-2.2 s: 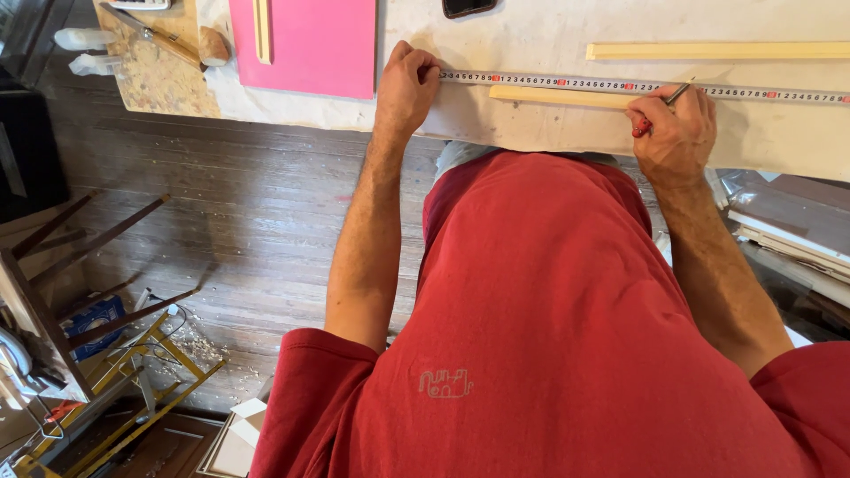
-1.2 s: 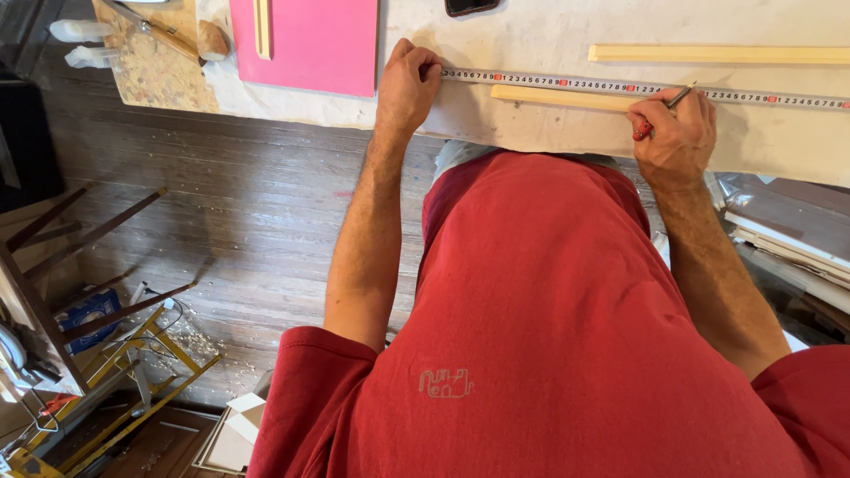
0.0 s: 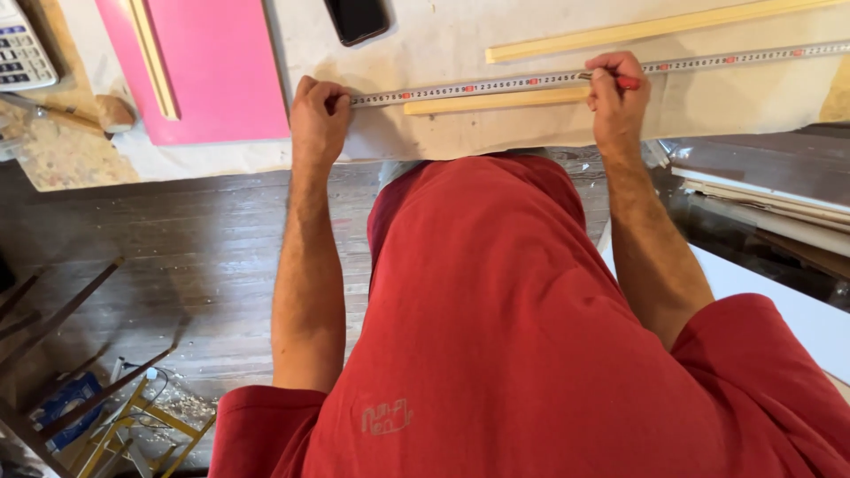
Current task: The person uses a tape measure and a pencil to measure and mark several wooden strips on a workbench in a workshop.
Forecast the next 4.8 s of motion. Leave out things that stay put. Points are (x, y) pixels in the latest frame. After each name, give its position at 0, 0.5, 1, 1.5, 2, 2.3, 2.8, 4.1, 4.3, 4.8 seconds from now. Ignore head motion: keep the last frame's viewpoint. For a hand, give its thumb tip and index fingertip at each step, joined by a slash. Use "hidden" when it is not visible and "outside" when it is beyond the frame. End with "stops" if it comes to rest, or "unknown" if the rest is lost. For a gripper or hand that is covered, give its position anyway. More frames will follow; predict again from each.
metal tape measure: (664, 66) (666, 66) (664, 66) (662, 67) (639, 73) (637, 74) (638, 74) (665, 67) stops
pencil with red cap: (610, 80) (600, 99) (598, 99) (597, 97) (596, 99) (597, 101) (598, 101) (600, 92) stops
right hand: (596, 69)/(590, 67) (565, 102)/(582, 99) (576, 93)/(578, 99) (576, 98)/(578, 95) (575, 99)/(575, 99) (572, 99)/(576, 99) (569, 99)/(576, 100) (583, 87)/(582, 87) (585, 88)/(581, 91) (585, 92)/(577, 94)

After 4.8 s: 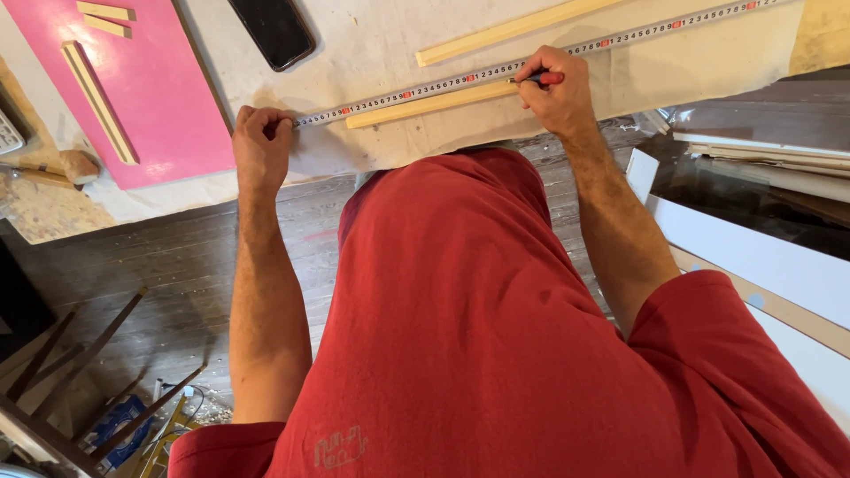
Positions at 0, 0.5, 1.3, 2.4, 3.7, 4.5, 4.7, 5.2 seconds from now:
metal tape measure: (604, 42) (605, 43) (605, 43) (586, 52) stops
pencil with red cap: (538, 78) (536, 81) (537, 82) (440, 107) (449, 104) (457, 101) stops
right hand: (524, 79)/(516, 82) (521, 80)/(515, 84) (522, 82)/(516, 85) (426, 108)/(431, 108) (436, 109)/(439, 108) (445, 107)/(448, 107) stops

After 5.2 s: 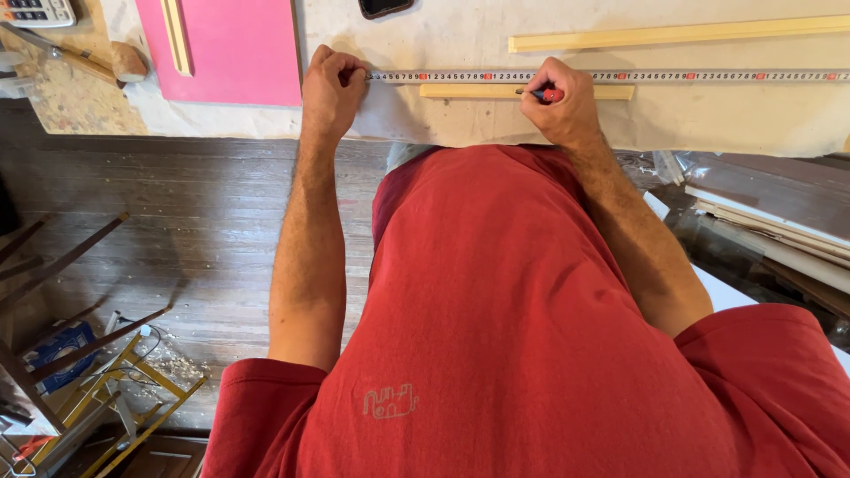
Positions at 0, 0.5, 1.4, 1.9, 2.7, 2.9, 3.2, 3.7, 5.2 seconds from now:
metal tape measure: (677, 76) (685, 64) (643, 74) (634, 79) (661, 78) (666, 74) (689, 74) stops
pencil with red cap: (542, 93) (571, 5) (510, 15) (481, 68) (556, 78) (573, 74) (580, 78) (552, 85) (525, 94)
right hand: (528, 92)/(533, 94) (556, 19)/(561, 41) (498, 31)/(513, 32) (471, 81)/(478, 74) (537, 80)/(545, 81) (550, 73)/(557, 74) (563, 78)/(570, 76) (538, 92)/(543, 82) (513, 99)/(522, 91)

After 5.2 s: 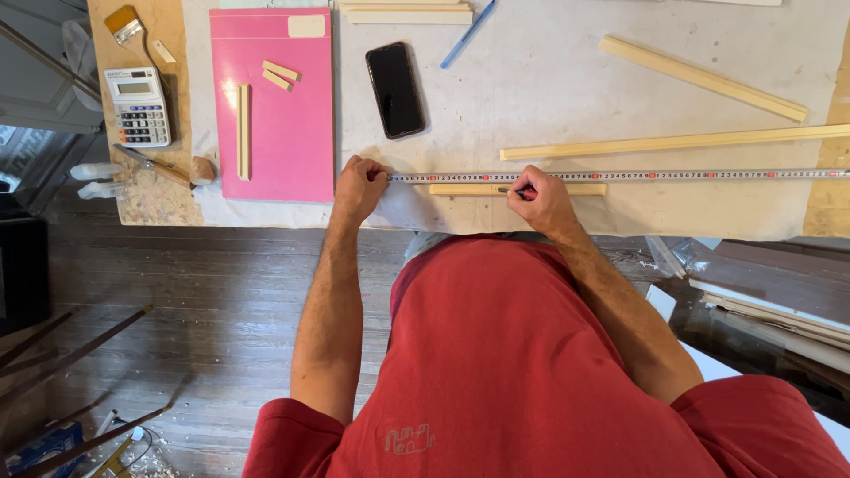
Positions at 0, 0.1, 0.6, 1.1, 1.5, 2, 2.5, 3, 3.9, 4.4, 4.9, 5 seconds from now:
metal tape measure: (651, 175) (651, 176) (650, 177) (650, 176) (650, 177) (650, 177) (650, 177) (651, 175) (649, 177) (638, 177) stops
pencil with red cap: (518, 191) (517, 193) (517, 193) (519, 191) (519, 189) (519, 188) (518, 186) (547, 157) (531, 182) (533, 179) (537, 144) (529, 128)
right hand: (508, 195)/(515, 189) (506, 195)/(513, 189) (511, 194)/(516, 189) (511, 196)/(509, 187) (511, 196)/(509, 187) (510, 196)/(509, 187) (510, 193)/(508, 184) (542, 159)/(543, 153) (520, 185)/(520, 180) (517, 185)/(528, 185) (515, 155)/(526, 168) (512, 135)/(519, 148)

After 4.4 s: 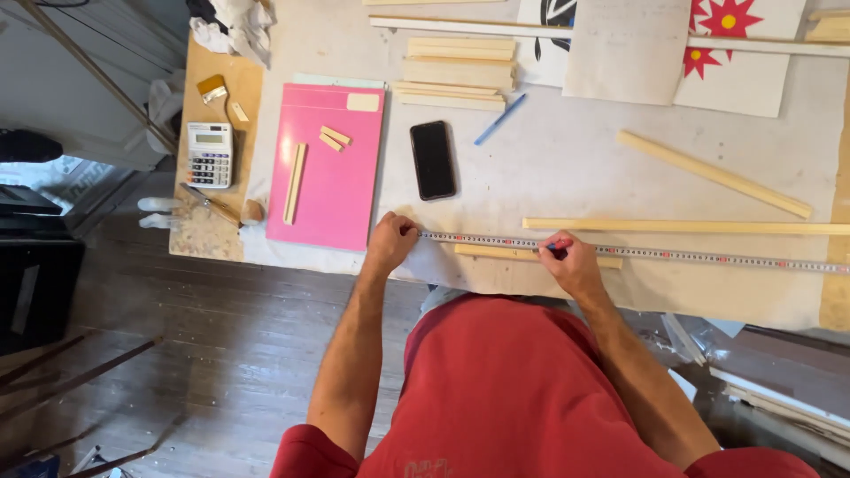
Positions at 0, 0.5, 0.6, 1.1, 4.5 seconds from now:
metal tape measure: (651, 254) (648, 255) (648, 255) (645, 252) (522, 270)
pencil with red cap: (551, 247) (556, 216) (549, 201) (511, 181) (511, 181)
short wooden strip: (537, 256) (537, 256) (537, 256) (529, 257) (534, 275)
left hand: (416, 233)/(415, 232) (416, 233)/(415, 232) (416, 233)/(415, 231) (417, 234)/(414, 231) (119, 239)/(117, 234)
right hand: (537, 251)/(547, 251) (536, 223)/(546, 236) (535, 206)/(540, 218) (562, 266)/(568, 258) outside

